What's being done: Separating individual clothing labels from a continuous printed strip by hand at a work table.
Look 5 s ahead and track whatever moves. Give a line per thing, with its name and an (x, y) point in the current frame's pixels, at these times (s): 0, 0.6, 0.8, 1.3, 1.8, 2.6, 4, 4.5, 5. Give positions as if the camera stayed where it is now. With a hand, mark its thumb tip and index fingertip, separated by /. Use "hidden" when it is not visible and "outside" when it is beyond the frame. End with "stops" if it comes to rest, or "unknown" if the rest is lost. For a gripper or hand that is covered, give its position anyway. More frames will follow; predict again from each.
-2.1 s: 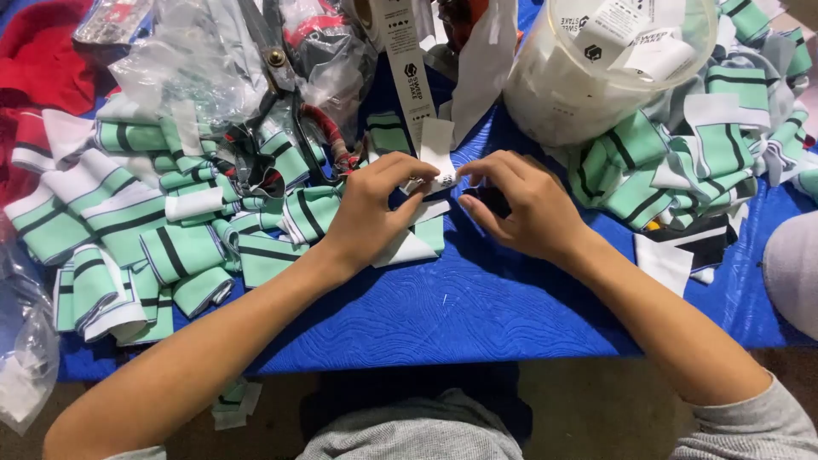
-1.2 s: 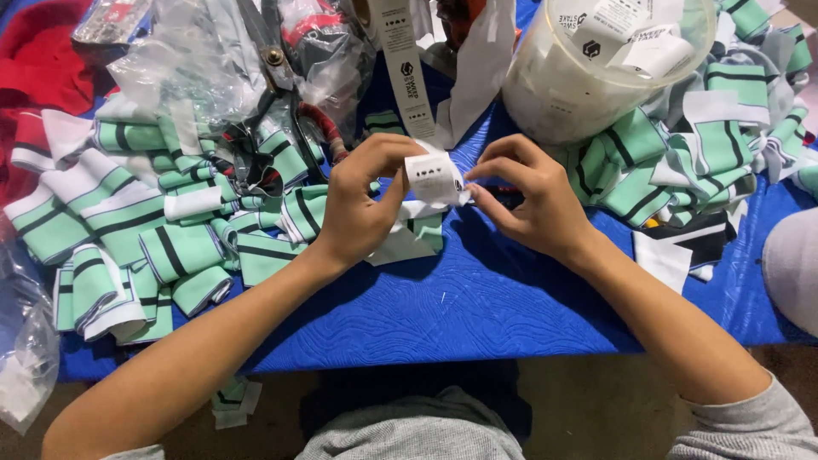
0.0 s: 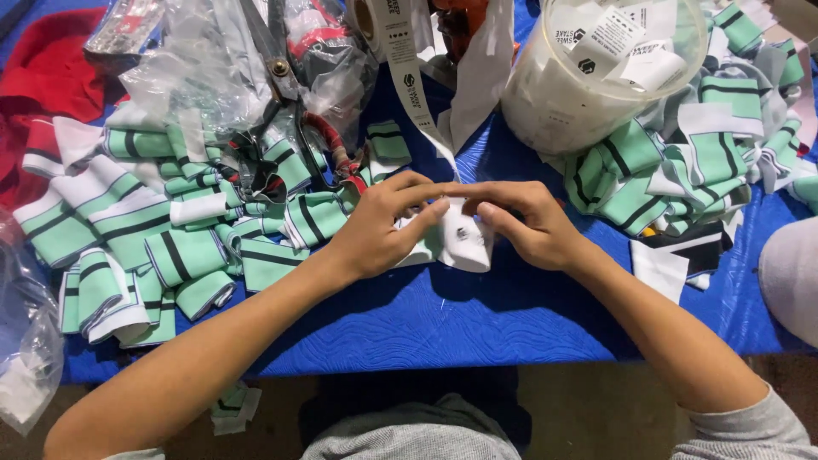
white printed label strip: (458, 204) (449, 185) (450, 180) (452, 183) (455, 184) (442, 175) (443, 167) (392, 113) (396, 106)
small black thread snips: (497, 207) (497, 207) (497, 207) (497, 207) (497, 207) (497, 207) (497, 207) (502, 157) (458, 218)
left hand: (447, 207)/(458, 192) (451, 247)/(450, 238) (442, 212)/(448, 203) (453, 242)/(451, 231) (456, 239)/(465, 197) (420, 163)/(407, 124) (448, 177)/(448, 145) (388, 134)/(396, 100) (391, 141)/(379, 123)
right hand: (481, 202)/(448, 190) (473, 195)/(466, 184) (477, 184)/(472, 182) (481, 206)/(477, 197) (479, 217)/(488, 183) (459, 244)/(448, 240) (467, 179)/(464, 165) (482, 168)/(484, 128) (439, 227)/(431, 201)

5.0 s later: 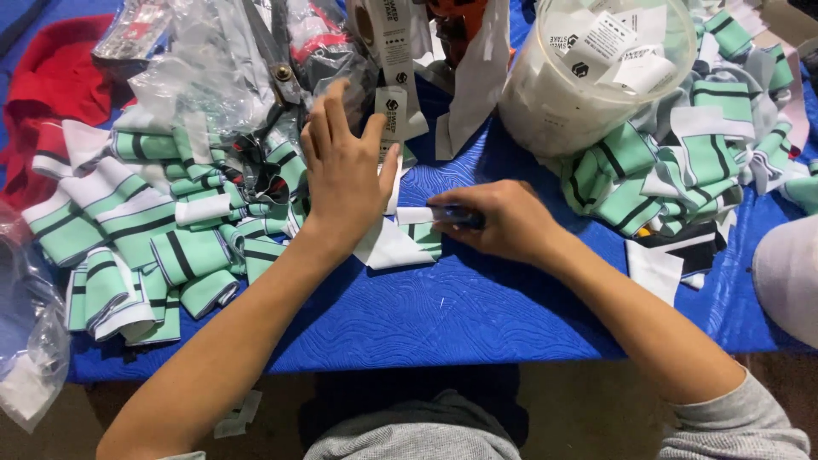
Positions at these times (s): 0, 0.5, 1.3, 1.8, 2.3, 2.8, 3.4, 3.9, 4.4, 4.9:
mint green striped fabric band: (406, 241) (437, 217) (417, 193) (428, 200) (433, 203) (431, 202) (424, 201) (432, 205) (435, 212) (419, 204)
small black thread snips: (458, 216) (501, 173) (482, 168) (486, 177) (484, 182) (482, 181) (499, 149) (505, 150) (502, 152) (478, 174)
small white fabric piece: (414, 215) (448, 170) (431, 141) (449, 159) (453, 162) (450, 159) (443, 158) (446, 168) (447, 163) (433, 149)
left hand: (393, 144)/(380, 126) (453, 189)/(446, 150) (431, 167)/(450, 135) (442, 185)/(463, 155) (446, 189)/(468, 159) (442, 189)/(463, 155) (452, 185)/(461, 156) (458, 185)/(464, 155) (445, 189)/(467, 176) (444, 172)/(459, 149)
right hand: (439, 228)/(432, 202) (475, 164)/(472, 179) (477, 175)/(460, 159) (482, 186)/(461, 168) (483, 187)/(462, 174) (486, 187)/(464, 178) (494, 164)/(478, 166) (469, 172)/(472, 172) (470, 167)/(470, 170) (479, 176)/(465, 176)

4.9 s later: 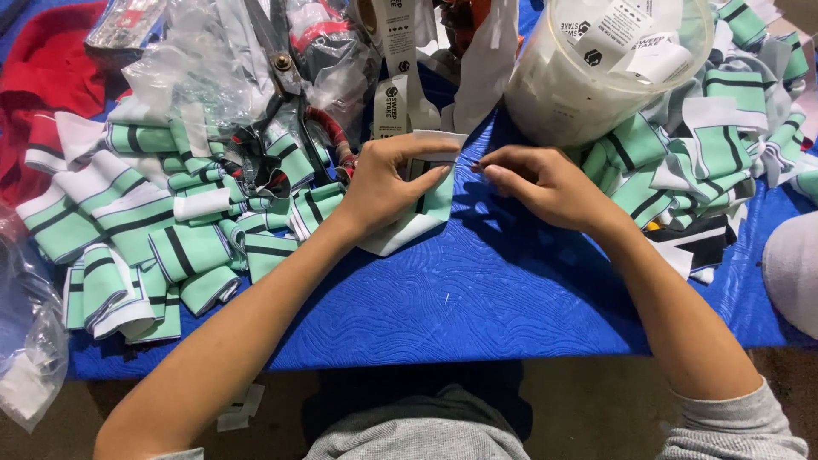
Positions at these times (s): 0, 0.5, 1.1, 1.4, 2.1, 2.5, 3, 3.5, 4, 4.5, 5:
mint green striped fabric band: (431, 201) (437, 208) (440, 210) (442, 213) stops
small white fabric piece: (441, 142) (453, 153) (456, 158) stops
left hand: (450, 165)/(467, 141) (460, 182)/(476, 158) (462, 189)/(479, 166) (464, 196)/(481, 172) stops
right hand: (486, 169)/(471, 169) (484, 184)/(462, 166) (487, 185)/(464, 175) stops

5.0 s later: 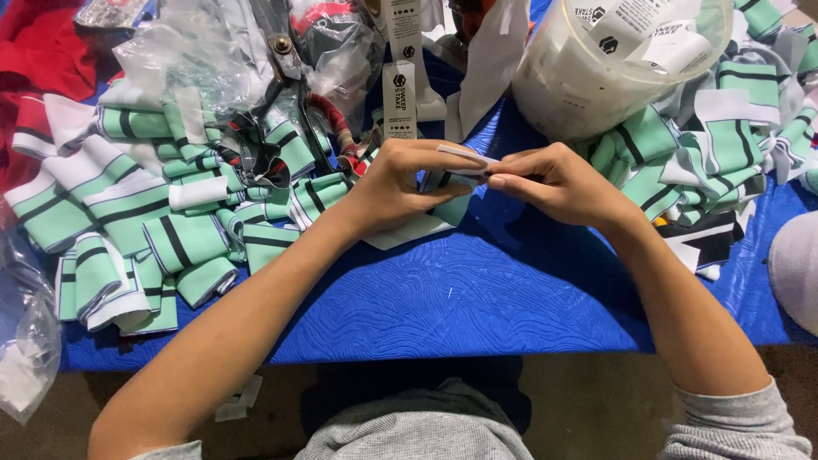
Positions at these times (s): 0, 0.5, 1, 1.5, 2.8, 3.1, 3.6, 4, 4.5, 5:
left hand: (471, 193)/(489, 167) (472, 193)/(488, 168) (473, 194)/(490, 166) (474, 193)/(493, 168) (475, 194)/(494, 164) (476, 195)/(495, 163) (477, 196)/(497, 158) stops
right hand: (492, 180)/(466, 169) (489, 181)/(464, 171) (490, 185)/(470, 177) (489, 185)/(470, 182) (483, 184)/(511, 210) (481, 183)/(510, 208) (480, 182)/(503, 206) (482, 183)/(504, 207) (478, 183)/(495, 207) (473, 184)/(479, 204)

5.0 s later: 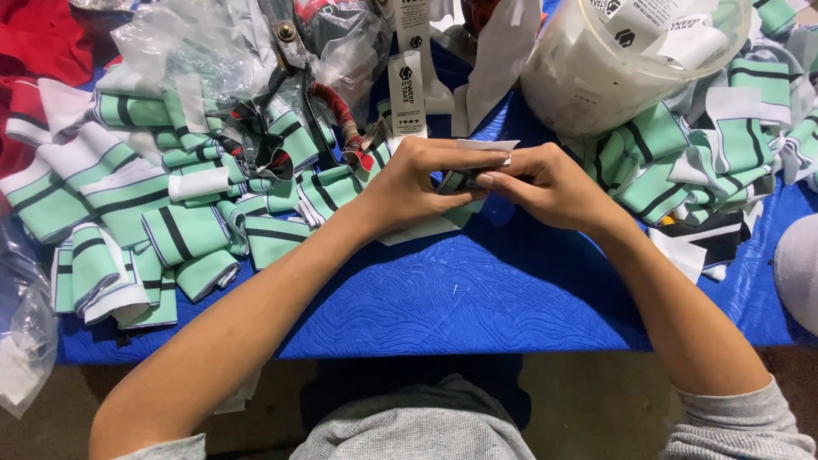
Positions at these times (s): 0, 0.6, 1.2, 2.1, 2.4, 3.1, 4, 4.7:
mint green striped fabric band: (455, 213) (452, 215) (438, 199) (449, 189) (445, 197) (443, 190) stops
small black thread snips: hidden hidden (521, 145) (499, 147) (499, 147) (499, 147) hidden (504, 150)
small white fabric piece: (488, 147) (488, 148) (461, 121) (507, 127) (509, 154) (504, 182) (475, 170) (477, 169)
left hand: (488, 196)/(512, 149) (489, 197)/(512, 150) (462, 144)/(485, 106) (477, 157)/(483, 143) (478, 164)/(485, 158) (472, 154)/(476, 152) (463, 138)/(465, 136) (460, 140)/(464, 127)
right hand: (480, 179)/(486, 199) (479, 181)/(481, 197) (509, 149)/(507, 123) (513, 125)/(516, 122) (505, 149)/(502, 128) (487, 157)/(485, 157) (503, 139)/(511, 114) (497, 158)/(492, 123)

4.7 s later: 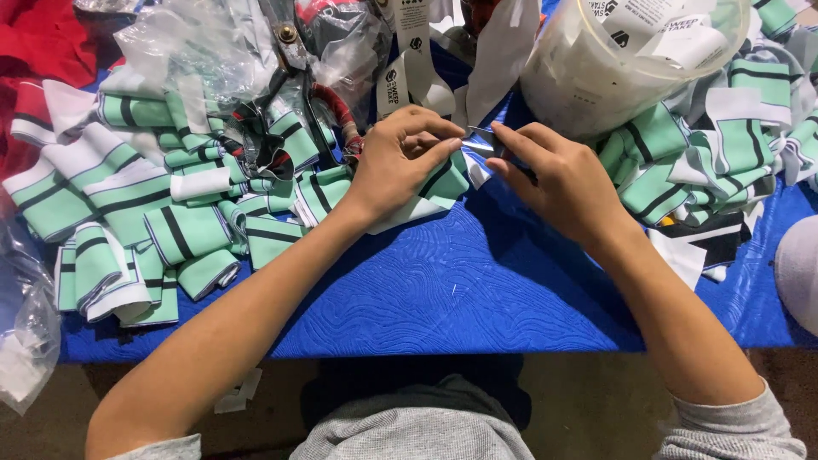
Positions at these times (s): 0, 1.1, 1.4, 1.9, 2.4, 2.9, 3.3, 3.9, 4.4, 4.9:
mint green striped fabric band: (437, 188) (441, 187) (435, 189) (442, 207) (438, 209) (438, 209) (438, 209) (437, 209) (447, 202) (472, 167)
small black thread snips: (501, 151) (484, 139) (506, 134) hidden hidden hidden hidden hidden hidden hidden
small white fabric piece: (476, 170) (461, 165) (457, 164) (449, 163) (484, 139) (477, 141) (474, 148) (490, 141) (487, 150) hidden
left hand: (459, 141)/(463, 128) (467, 157)/(463, 102) (450, 129)/(459, 119) (447, 167)/(457, 153) (469, 143)/(470, 160) (455, 135)/(474, 126) (459, 147)/(482, 116) (444, 225)/(445, 198) (461, 156)/(453, 190) (470, 182)/(471, 177)
right hand: (496, 158)/(490, 124) (497, 154)/(485, 129) (498, 144)/(505, 114) (471, 183)/(464, 170) (511, 122)/(499, 147) (494, 145)/(489, 137) (496, 154)/(487, 146) (508, 142)/(497, 132) (476, 178)/(469, 166) (508, 136)/(497, 157)

